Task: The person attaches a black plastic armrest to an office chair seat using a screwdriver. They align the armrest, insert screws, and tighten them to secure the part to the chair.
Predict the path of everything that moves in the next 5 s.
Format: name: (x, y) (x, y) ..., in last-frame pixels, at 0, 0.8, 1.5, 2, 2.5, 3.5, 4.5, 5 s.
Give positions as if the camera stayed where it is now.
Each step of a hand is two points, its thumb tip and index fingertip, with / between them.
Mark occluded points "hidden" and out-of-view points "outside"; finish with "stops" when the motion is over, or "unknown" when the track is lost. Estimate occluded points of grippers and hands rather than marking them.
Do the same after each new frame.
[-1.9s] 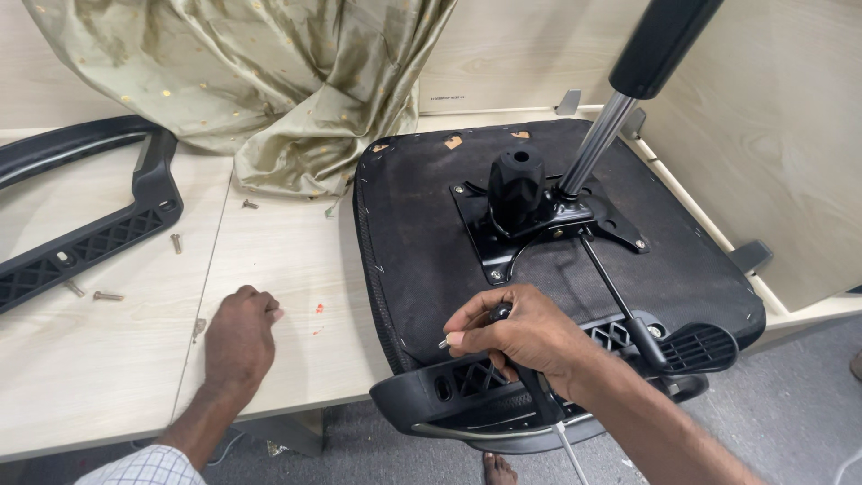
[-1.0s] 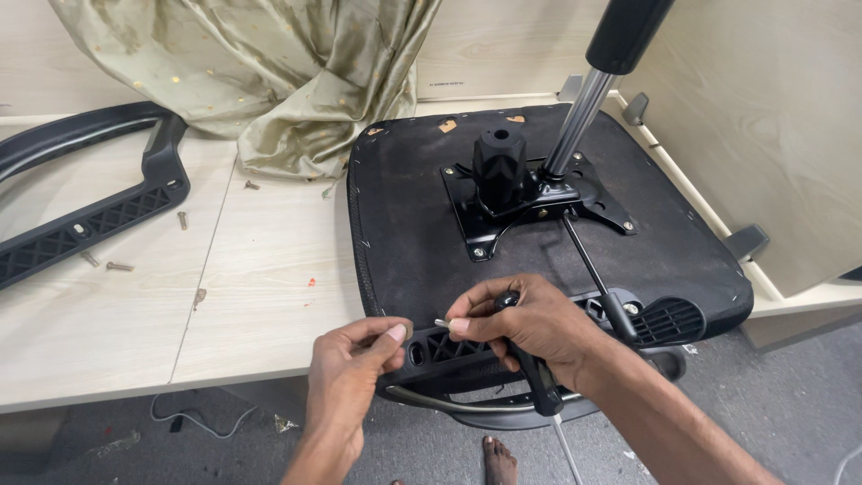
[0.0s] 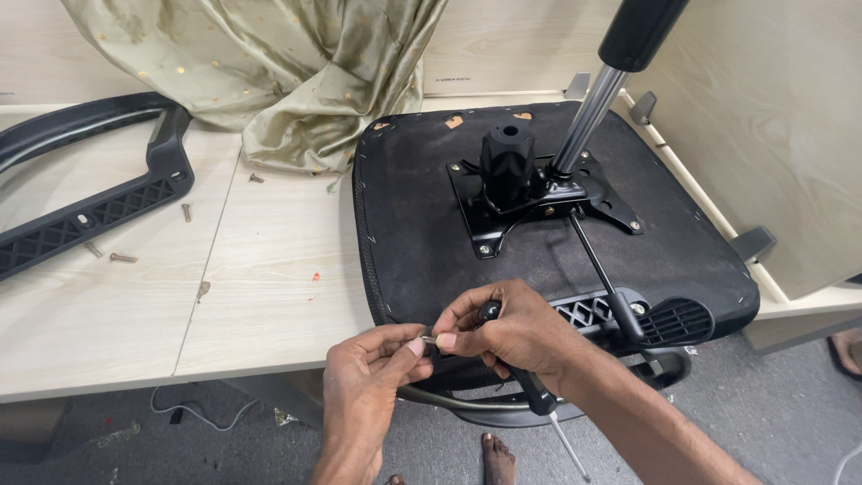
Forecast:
black-handled screwdriver: (535, 391) (525, 389) (473, 339) (444, 311) (522, 372) (446, 274) (437, 268) (440, 283)
metal screw: (431, 339) (430, 342) (423, 346) (421, 346) (421, 345) (419, 346) (417, 353) (412, 355)
black plastic armrest: (539, 366) (534, 357) (523, 356) (528, 355) (524, 353) (515, 358) (509, 367) (503, 359)
left hand: (420, 339)/(423, 332) (395, 351)/(390, 343) (401, 356)/(397, 332) (398, 353)/(394, 331) (400, 353)/(390, 319) (430, 351)/(420, 344) (428, 357)/(414, 330) (430, 372)/(414, 324)
right hand: (439, 341)/(448, 342) (431, 341)/(440, 343) (425, 345)/(433, 340) (421, 347)/(424, 334) (420, 334)/(430, 323) (412, 265)/(425, 203) (414, 264)/(431, 208) (429, 267)/(445, 223)

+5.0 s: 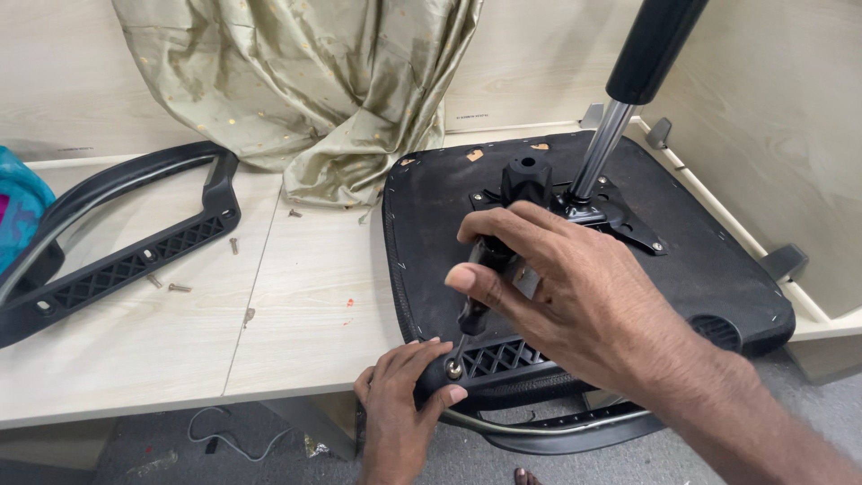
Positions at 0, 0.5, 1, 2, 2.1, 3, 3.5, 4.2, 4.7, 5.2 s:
black-handled screwdriver: (477, 302) (481, 303) (478, 316) (486, 320) (484, 318) (478, 323) (482, 312) (464, 315) (469, 325) (469, 309)
metal screw: (454, 369) (451, 367) (466, 377) (479, 373) (473, 371) (473, 376) (478, 374) (482, 377) (461, 372) (460, 370)
black plastic armrest: (539, 377) (532, 375) (529, 380) (530, 379) (531, 380) (525, 383) (525, 378) (500, 409) (497, 397) (505, 388)
left hand: (467, 392)/(449, 346) (469, 380)/(461, 347) (485, 406)/(454, 348) (482, 407)/(452, 350) (481, 404)/(450, 350) (482, 399)/(449, 353) (483, 397)/(449, 351) (466, 392)/(439, 362) (465, 376)/(449, 361) (463, 373)/(447, 371)
right hand: (466, 287)/(477, 247) (453, 297)/(470, 256) (475, 301)/(441, 233) (477, 293)/(440, 257) (493, 304)/(458, 277) (461, 284)/(447, 256) (478, 287)/(436, 249) (435, 342)/(421, 303) (454, 301)/(465, 288) (444, 319)/(417, 274)

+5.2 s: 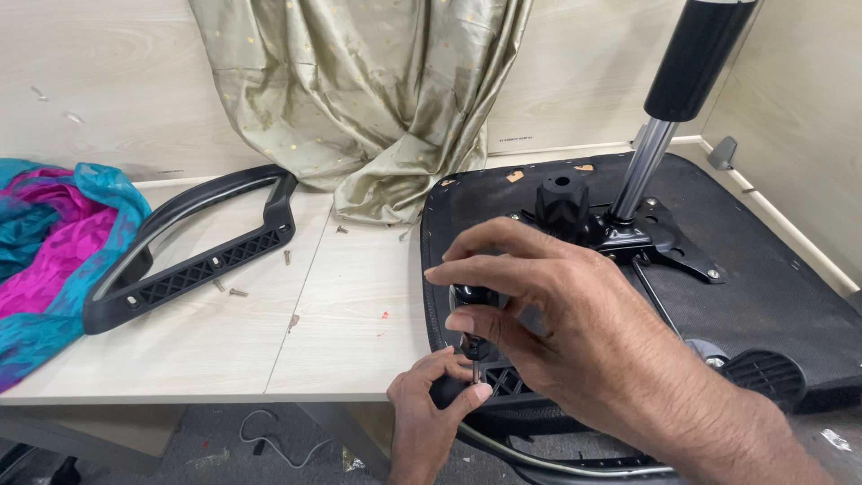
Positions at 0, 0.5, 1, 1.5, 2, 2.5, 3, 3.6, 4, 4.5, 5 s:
black-handled screwdriver: (474, 321) (478, 312) (472, 332) (475, 320) (499, 316) (466, 336) (439, 360) (471, 331) (487, 319) (492, 333) (489, 318)
black plastic armrest: (532, 411) (533, 411) (536, 411) (537, 418) (537, 422) (655, 358) (718, 364) (700, 353) (534, 422) (579, 405) (577, 400)
left hand: (489, 391)/(474, 388) (488, 392)/(471, 378) (490, 391)/(473, 385) (488, 391)/(474, 382) (491, 391)/(477, 378) (484, 384)/(471, 380) (478, 378)/(464, 364) (494, 388)/(486, 368) (511, 422)/(484, 374) (507, 422)/(483, 363) (504, 419)/(483, 364)
right hand: (449, 328)/(427, 285) (447, 325)/(463, 279) (458, 320)/(441, 265) (441, 325)/(449, 292) (445, 308)/(492, 293) (439, 341)/(448, 342) (450, 407)/(413, 349) (428, 346)/(496, 317) (447, 336)/(493, 303) (489, 344)/(449, 289) (457, 308)/(486, 279)

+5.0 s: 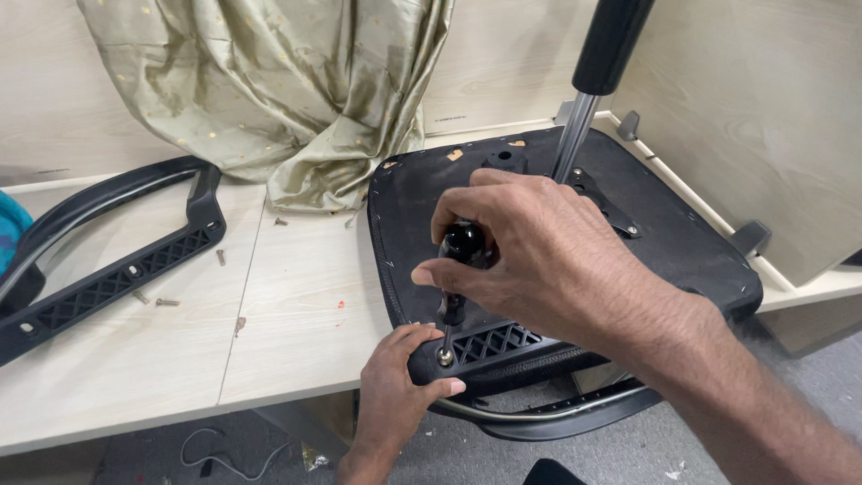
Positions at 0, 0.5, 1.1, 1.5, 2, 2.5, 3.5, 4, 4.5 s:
right hand: (426, 281)/(449, 251) (428, 252)/(440, 250) (448, 270)/(436, 236) (437, 268)/(440, 224) (461, 264)/(424, 226) (428, 269)/(433, 234) (430, 277)/(460, 250) (444, 281)/(418, 236) (427, 280)/(459, 243)

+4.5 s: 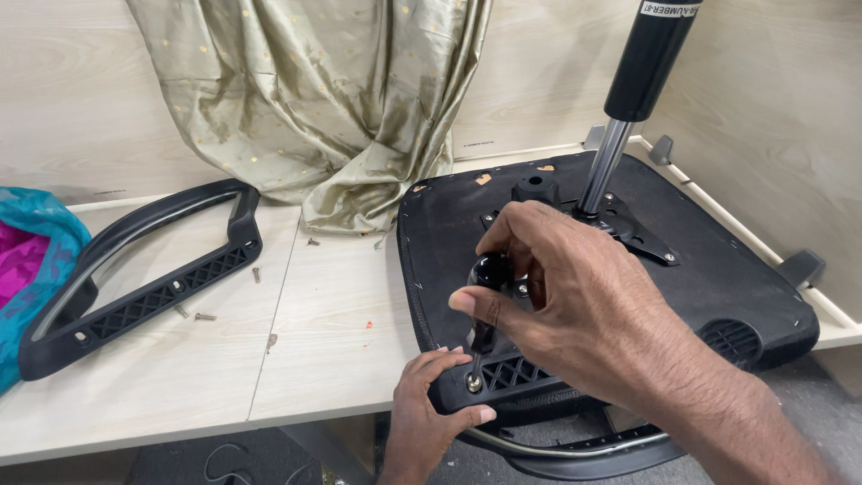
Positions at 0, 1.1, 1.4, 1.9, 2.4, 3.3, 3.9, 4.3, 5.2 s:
right hand: (464, 308)/(494, 271) (484, 326)/(457, 271) (481, 326)/(455, 283) (456, 306)/(492, 263) (498, 300)/(468, 249) (473, 309)/(440, 265) (444, 310)/(458, 264) (478, 309)/(445, 260) (464, 325)/(470, 283)

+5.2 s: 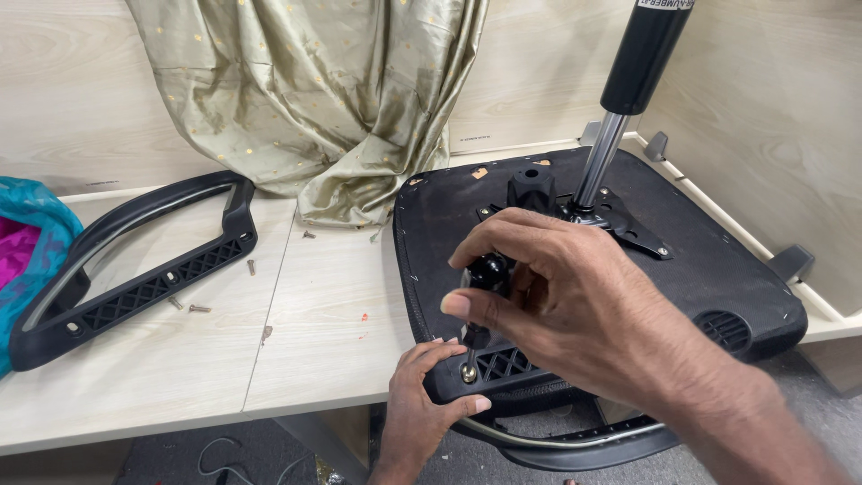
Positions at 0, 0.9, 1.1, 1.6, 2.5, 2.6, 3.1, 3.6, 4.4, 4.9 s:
left hand: (491, 407)/(466, 356) (495, 404)/(466, 355) (496, 406)/(467, 352) (494, 404)/(466, 355) (482, 380)/(463, 368) (482, 380)/(463, 369) (481, 377)/(464, 369) (480, 376)/(463, 368) (506, 333)/(485, 313) (485, 324)/(482, 309)
right hand: (458, 316)/(464, 275) (462, 296)/(454, 247) (478, 295)/(450, 248) (462, 296)/(508, 274) (475, 291)/(485, 254) (481, 298)/(514, 271) (473, 306)/(461, 251) (449, 305)/(490, 266) (461, 314)/(474, 238) (504, 298)/(469, 264)

